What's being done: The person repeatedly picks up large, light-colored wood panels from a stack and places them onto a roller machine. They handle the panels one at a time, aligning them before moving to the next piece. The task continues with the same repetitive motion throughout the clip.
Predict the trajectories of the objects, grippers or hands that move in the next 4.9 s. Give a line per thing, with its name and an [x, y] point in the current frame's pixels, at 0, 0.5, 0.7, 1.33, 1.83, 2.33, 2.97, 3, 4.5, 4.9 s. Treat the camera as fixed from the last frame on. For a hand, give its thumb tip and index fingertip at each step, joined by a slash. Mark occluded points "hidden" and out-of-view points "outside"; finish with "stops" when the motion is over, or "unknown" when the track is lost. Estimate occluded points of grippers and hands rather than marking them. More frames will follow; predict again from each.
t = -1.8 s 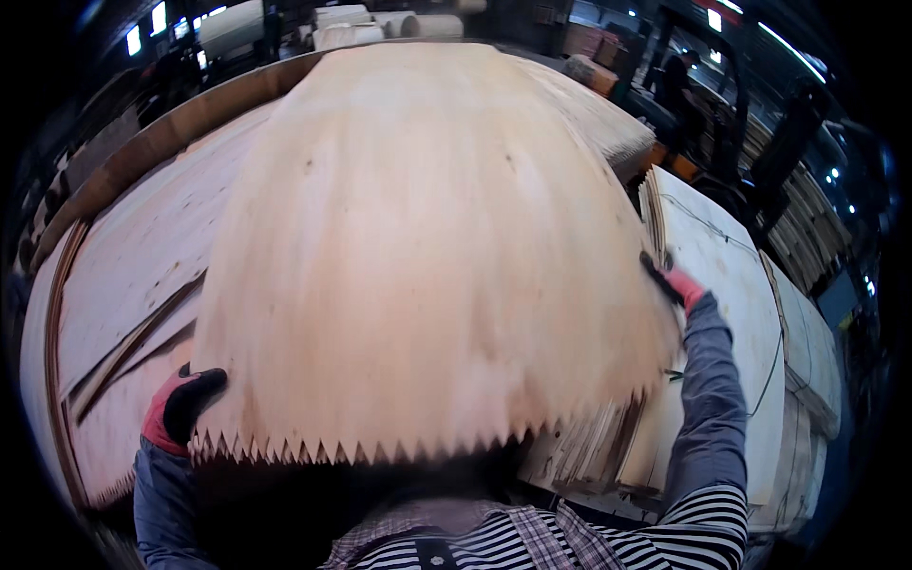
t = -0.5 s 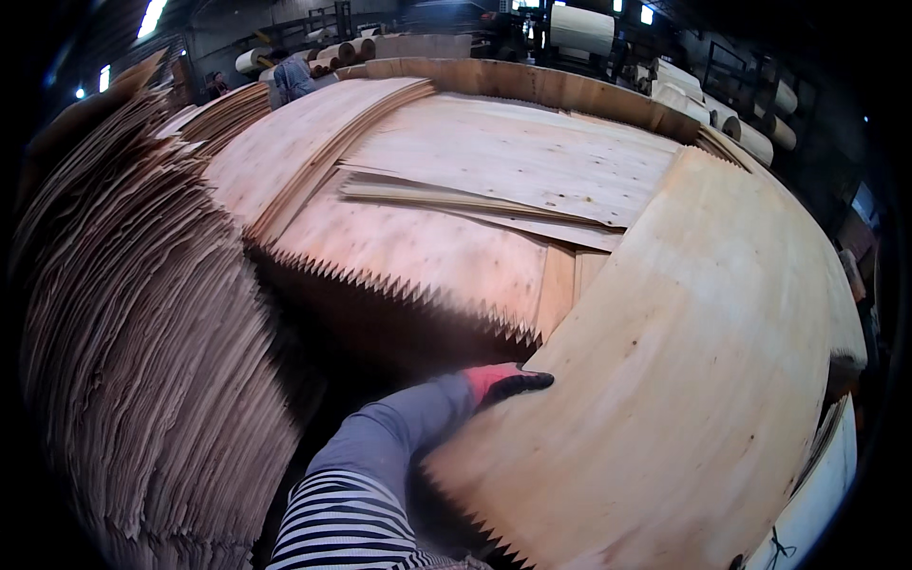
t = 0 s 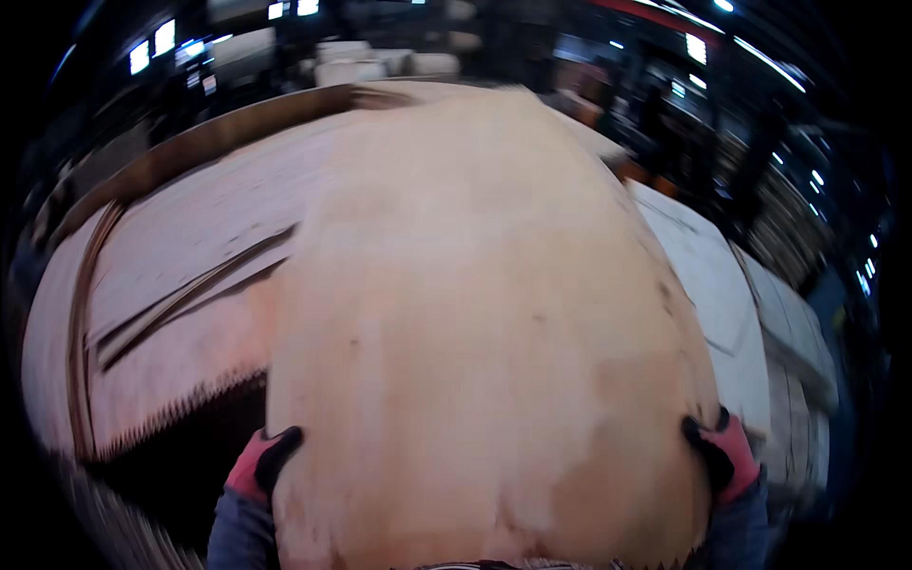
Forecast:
bundle of serrated wood veneer sheets: [477, 306] [711, 458] hidden hidden hidden hidden hidden hidden hidden hidden
left hand: [290, 433]/[294, 427] outside outside [791, 522]/[796, 505] unknown
right hand: [690, 425]/[694, 404] outside/[743, 545] unknown

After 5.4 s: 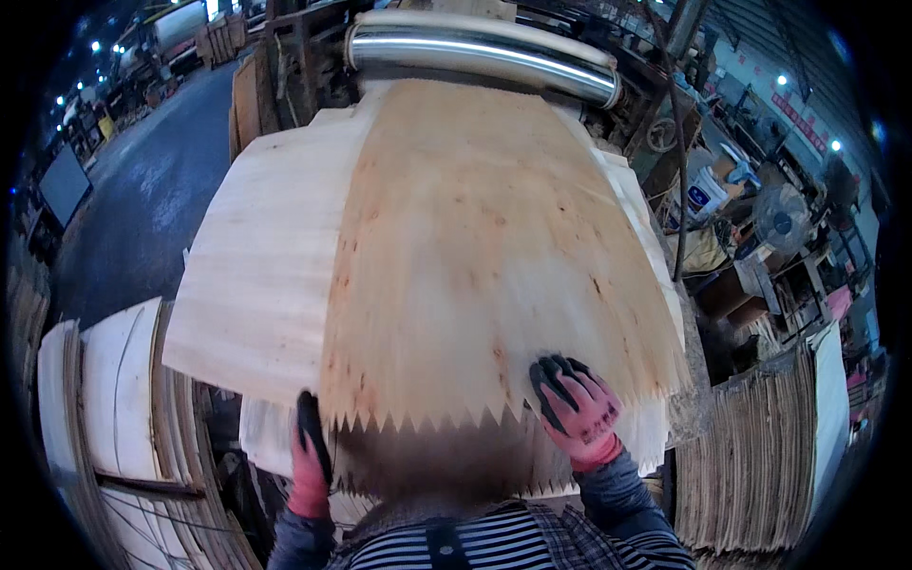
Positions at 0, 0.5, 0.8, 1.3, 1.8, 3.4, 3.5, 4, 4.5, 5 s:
knotty tan veneer sheet: [484, 242] [489, 173] [445, 153] [445, 153] hidden hidden hidden hidden hidden hidden
pale veneer sheet: [442, 463] [476, 330] [454, 314] [504, 322] [479, 209] hidden hidden hidden hidden hidden
orange-edged veneer sheet: hidden hidden hidden [308, 375] [308, 375] [456, 294] [474, 251] [483, 159] hidden hidden
tan veneer sheet: hidden hidden hidden hidden hidden [453, 474] [453, 474] [467, 324] [471, 351] [457, 284]
left hand: [311, 424]/[302, 396] [350, 444]/[332, 416] [334, 430]/[334, 418] [377, 492]/[389, 453] [354, 467]/[327, 435] [350, 459]/[328, 424] [356, 460]/[328, 426] [324, 443]/[319, 422] [334, 422]/[340, 366] [357, 474]/[335, 445]
right hand: [543, 419]/[544, 387] [503, 259]/[510, 234] [511, 465]/[508, 431] [598, 504]/[619, 471] [513, 330]/[514, 294] [574, 443]/[588, 409] [556, 406]/[557, 372] [493, 332]/[499, 294] [584, 476]/[595, 447] [565, 444]/[570, 404]

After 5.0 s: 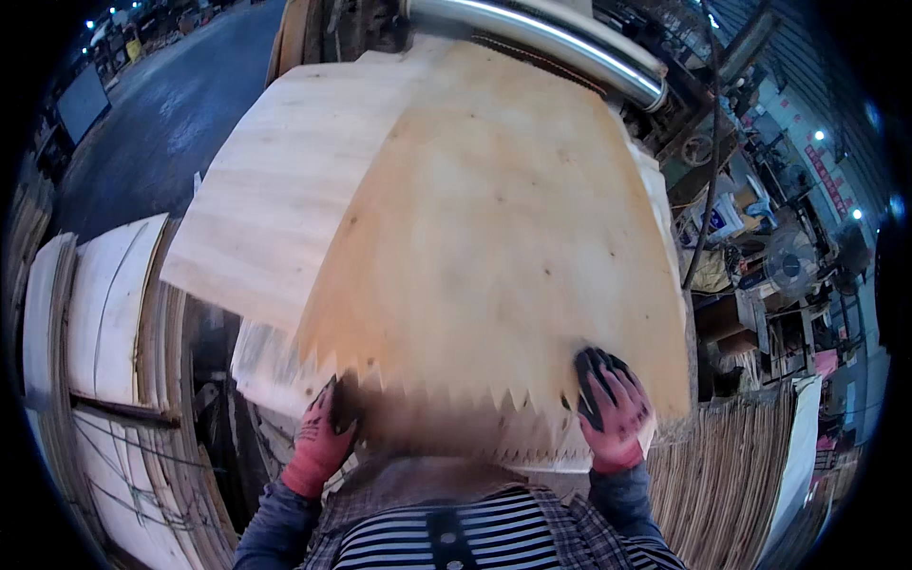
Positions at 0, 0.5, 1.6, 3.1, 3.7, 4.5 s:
tan veneer sheet: [499, 235] [523, 131] hidden hidden hidden hidden
pale veneer sheet: [463, 427] [473, 291] [520, 229] hidden hidden hidden
knotty tan veneer sheet: hidden hidden [470, 431] [474, 308] [539, 224] [536, 103]
pale veneer sheet: hidden hidden hidden hidden [470, 412] [497, 282]
left hand: [355, 417]/[337, 382] [340, 388]/[342, 384] [351, 411]/[327, 374] [351, 364]/[335, 323] [360, 371]/[336, 341] [366, 378]/[371, 359]
right hand: [578, 415]/[592, 375] [531, 278]/[547, 244] [575, 404]/[593, 366] [504, 436]/[528, 394] [562, 386]/[579, 354] [523, 457]/[527, 424]

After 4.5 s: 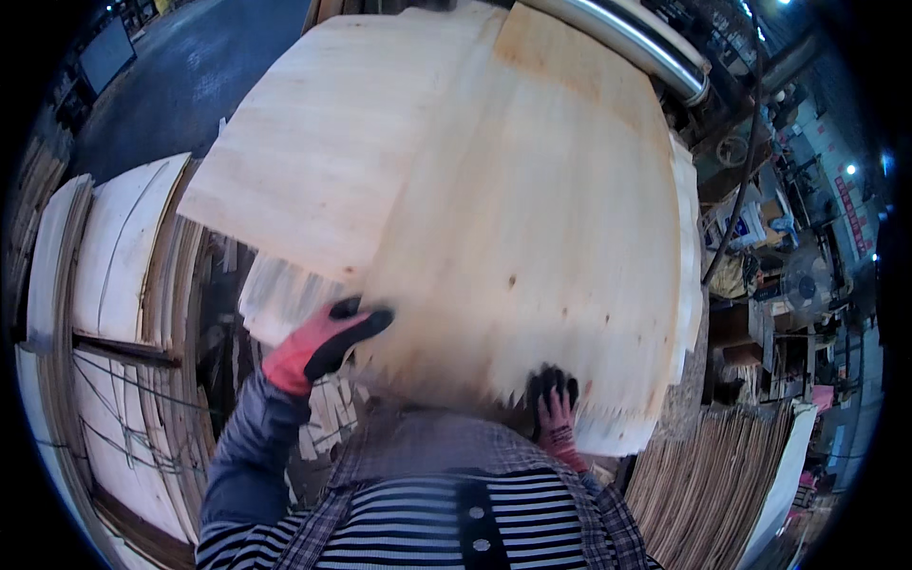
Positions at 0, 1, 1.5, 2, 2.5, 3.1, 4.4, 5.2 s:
pale veneer sheet: [527, 235] [633, 137] [612, 84] hidden hidden hidden hidden hidden
left hand: [384, 318]/[389, 300] [304, 307]/[315, 291] [313, 535]/[305, 513] outside outside unknown
right hand: [526, 425]/[535, 391] [555, 250]/[559, 221] [411, 322]/[404, 278] outside outside unknown

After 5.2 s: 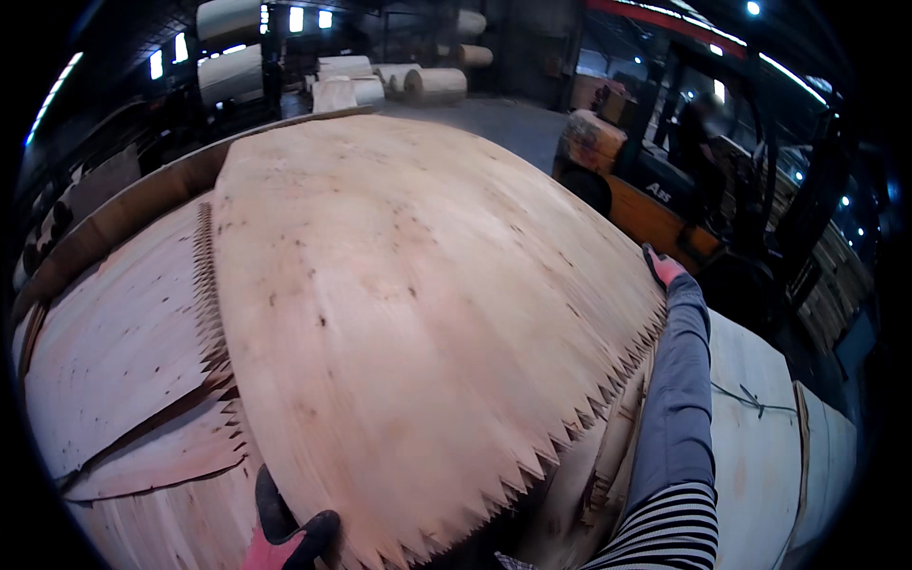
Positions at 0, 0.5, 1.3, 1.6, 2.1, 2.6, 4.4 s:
bundle of knotty serrated veneer sheets: [420, 292] [375, 320] [323, 393] [198, 504] outside hidden outside
left hand: [310, 509]/[296, 462] [223, 511]/[250, 495] [150, 491]/[188, 478] [101, 494]/[119, 482] [111, 527]/[122, 514] unknown
right hand: [644, 246]/[656, 259] [650, 281]/[662, 296] [661, 313]/[647, 331] [636, 516]/[643, 500] outside unknown

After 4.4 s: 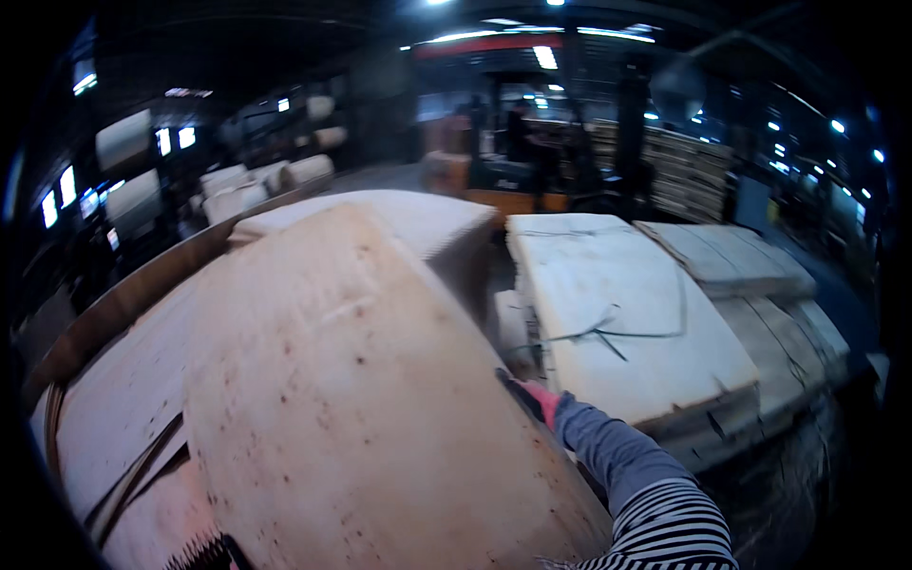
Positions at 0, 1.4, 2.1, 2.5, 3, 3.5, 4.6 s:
bundle of knotty serrated veneer sheets: [363, 399] [791, 378] hidden hidden hidden hidden hidden

